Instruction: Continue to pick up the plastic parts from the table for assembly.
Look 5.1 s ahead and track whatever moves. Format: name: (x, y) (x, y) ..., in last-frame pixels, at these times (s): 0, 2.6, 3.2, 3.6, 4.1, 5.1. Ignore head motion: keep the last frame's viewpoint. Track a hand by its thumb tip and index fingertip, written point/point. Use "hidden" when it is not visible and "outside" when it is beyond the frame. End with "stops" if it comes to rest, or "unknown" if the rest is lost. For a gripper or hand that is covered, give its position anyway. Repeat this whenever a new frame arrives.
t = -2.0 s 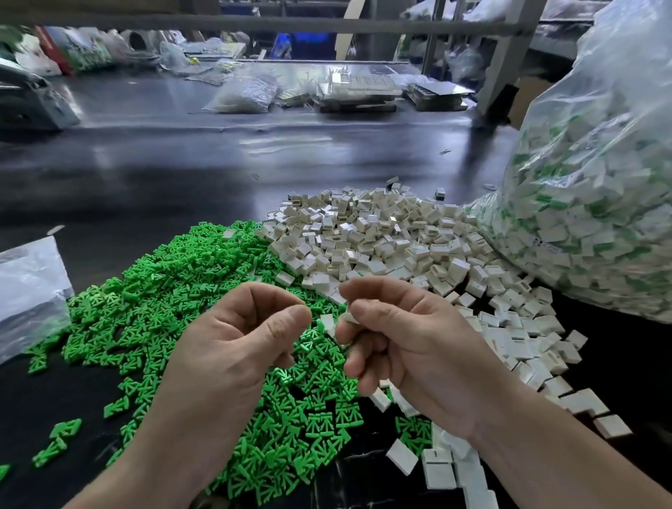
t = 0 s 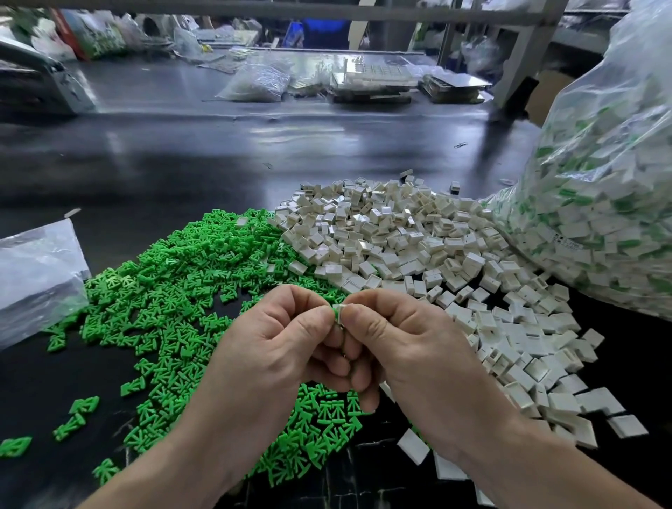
white plastic cap: (341, 314) (380, 309) hidden hidden hidden hidden
green plastic clip: (336, 313) (373, 298) hidden hidden hidden hidden
white plastic cap: hidden hidden (347, 326) (351, 330) (343, 308) (347, 314)
left hand: (331, 314)/(338, 333) (334, 315)/(334, 285) (330, 330)/(335, 323) (333, 322)/(337, 314) (324, 306)/(326, 292) (330, 312)/(341, 303)
right hand: (341, 314)/(333, 340) (375, 312)/(367, 299) (344, 318)/(352, 319) (359, 326)/(345, 325) (347, 309)/(338, 305) (354, 307)/(339, 318)

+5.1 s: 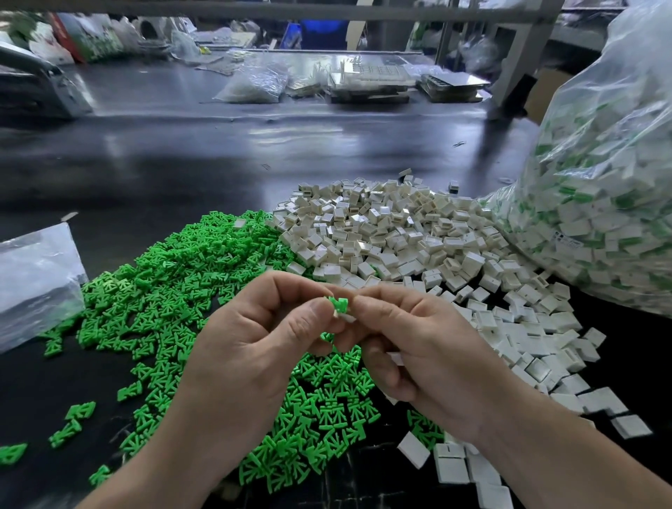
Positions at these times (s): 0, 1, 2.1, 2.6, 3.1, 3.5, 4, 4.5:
white plastic cap: (345, 316) (350, 302) (342, 318) (344, 320) (347, 323) (350, 324) (349, 324) hidden
left hand: (327, 314)/(339, 305) (317, 311)/(328, 309) (337, 315)/(337, 329) unknown
right hand: (352, 309)/(337, 320) (361, 300)/(345, 300) (350, 314)/(350, 344) (287, 372)/(260, 388) (305, 336)/(309, 365) (349, 317)/(355, 345) (348, 320)/(360, 351) (376, 287)/(372, 298)

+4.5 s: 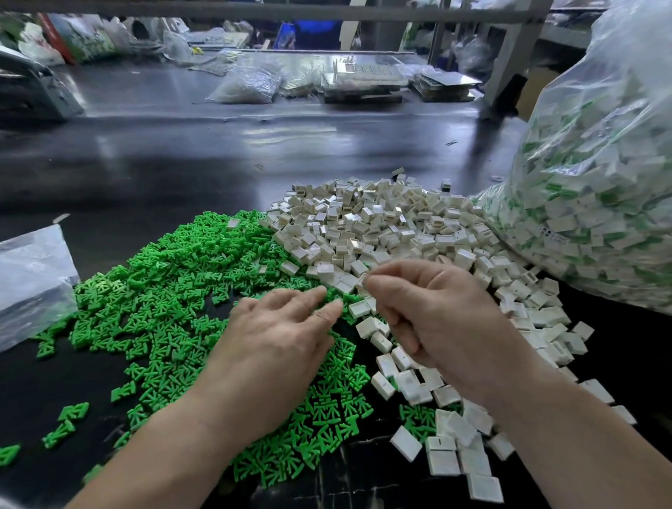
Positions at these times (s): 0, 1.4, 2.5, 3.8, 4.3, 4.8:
white plastic cap: hidden (351, 304) (334, 306) (325, 312) (306, 332) (282, 357)
left hand: (335, 333)/(339, 303) (322, 340)/(307, 303) (307, 300)/(315, 309) (318, 314)/(329, 329) (265, 267)/(355, 322) (280, 272)/(333, 313)
right hand: (368, 284)/(363, 295) (346, 313)/(339, 307) (337, 301)/(341, 324) (327, 302)/(330, 336) (280, 368)/(274, 390) (282, 342)/(292, 375)

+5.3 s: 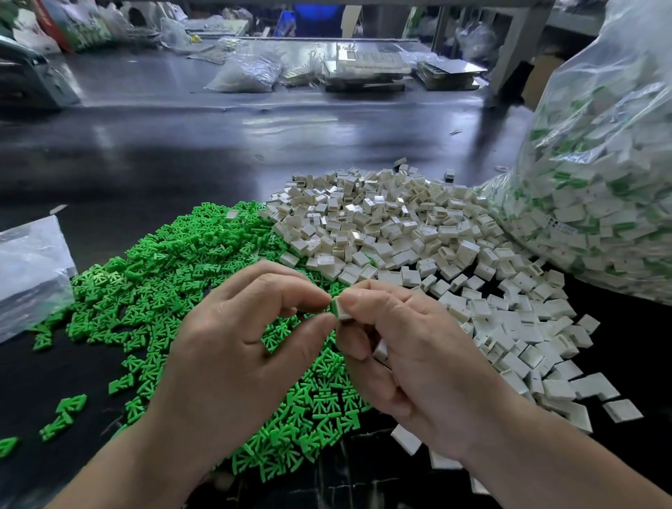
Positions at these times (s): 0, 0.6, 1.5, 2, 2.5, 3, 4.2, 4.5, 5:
white plastic cap: (341, 309) (327, 317) (329, 321) (324, 321) (354, 296) (428, 276) hidden hidden hidden
green plastic clip: (334, 306) hidden hidden hidden (342, 294) (438, 267) hidden hidden hidden
white plastic cap: hidden hidden hidden hidden hidden hidden (410, 251) (385, 266) (355, 293)
left hand: (333, 313)/(329, 301) (318, 322)/(319, 312) (316, 324)/(316, 320) (319, 317)/(322, 323) (302, 306)/(309, 317) (388, 382)/(378, 338) (365, 346)/(323, 298) (338, 358)/(324, 338) (329, 314)/(310, 310)
right hand: (341, 297)/(353, 329) (330, 306)/(335, 334) (327, 306)/(334, 337) (329, 309)/(327, 333) (353, 293)/(355, 311) (428, 247)/(417, 254) (408, 250)/(403, 255) (383, 268)/(385, 277) (359, 294)/(351, 296)

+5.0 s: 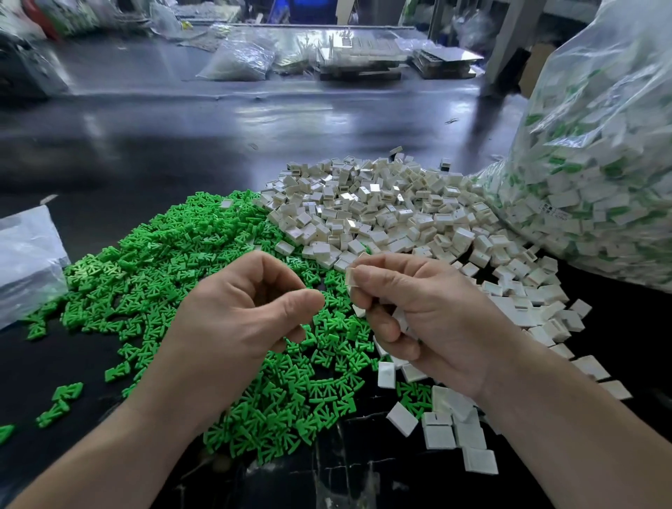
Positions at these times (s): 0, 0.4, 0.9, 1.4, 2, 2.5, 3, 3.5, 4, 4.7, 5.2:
white plastic cap: (351, 278) (336, 289) (331, 290) (333, 297) (329, 285) (346, 295) hidden hidden hidden hidden hidden
green plastic clip: hidden (310, 281) (323, 289) (323, 297) (320, 285) hidden hidden hidden hidden hidden hidden
white plastic cap: (386, 375) (386, 375) (386, 375) (386, 375) hidden hidden (388, 370) (366, 332) (341, 288) (341, 287) (334, 290)
left hand: (324, 299)/(306, 296) (297, 285)/(313, 277) (310, 292)/(320, 290) (327, 286)/(357, 279) (313, 270)/(354, 261) (337, 302)/(329, 290) (400, 374)/(388, 342) (346, 313)/(330, 305) (315, 338)/(303, 323) (301, 286)/(314, 273) (328, 303)/(329, 287)
right hand: (354, 279)/(346, 282) (337, 288)/(327, 294) (336, 285)/(330, 301) (340, 295)/(314, 305) (334, 273)/(326, 307) (346, 288)/(358, 313) (375, 250)/(372, 268) (336, 294)/(347, 321) (337, 294)/(325, 288) (340, 292)/(335, 294) (337, 287)/(327, 298)

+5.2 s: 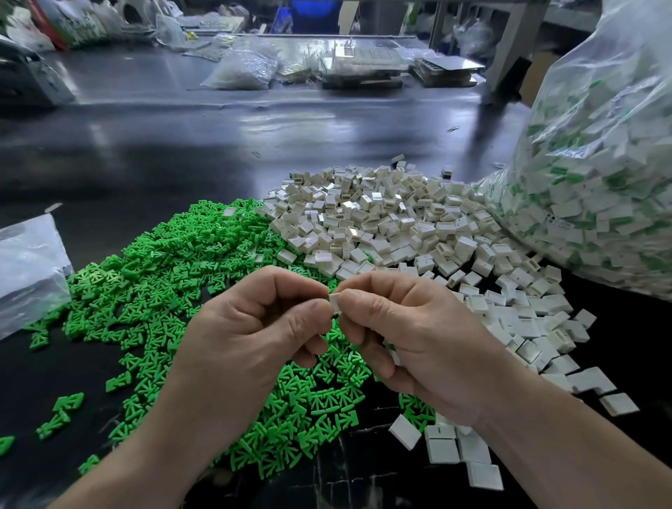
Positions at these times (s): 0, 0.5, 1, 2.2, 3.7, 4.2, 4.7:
white plastic cap: (336, 302) (334, 311) (333, 303) (331, 294) (446, 259) (427, 289) (371, 317)
green plastic clip: hidden (327, 312) hidden (319, 294) (431, 252) (415, 287) (370, 311)
left hand: (330, 315)/(331, 299) (332, 307)/(354, 293) (325, 302)/(348, 290) (315, 285)/(349, 268) (394, 376)/(389, 339) (407, 403)/(396, 389) (331, 292)/(324, 316)
right hand: (339, 298)/(329, 309) (341, 308)/(335, 329) (332, 296)/(339, 329) (336, 280)/(327, 304) (436, 229)/(429, 228) (405, 283)/(399, 248) (318, 327)/(318, 300)

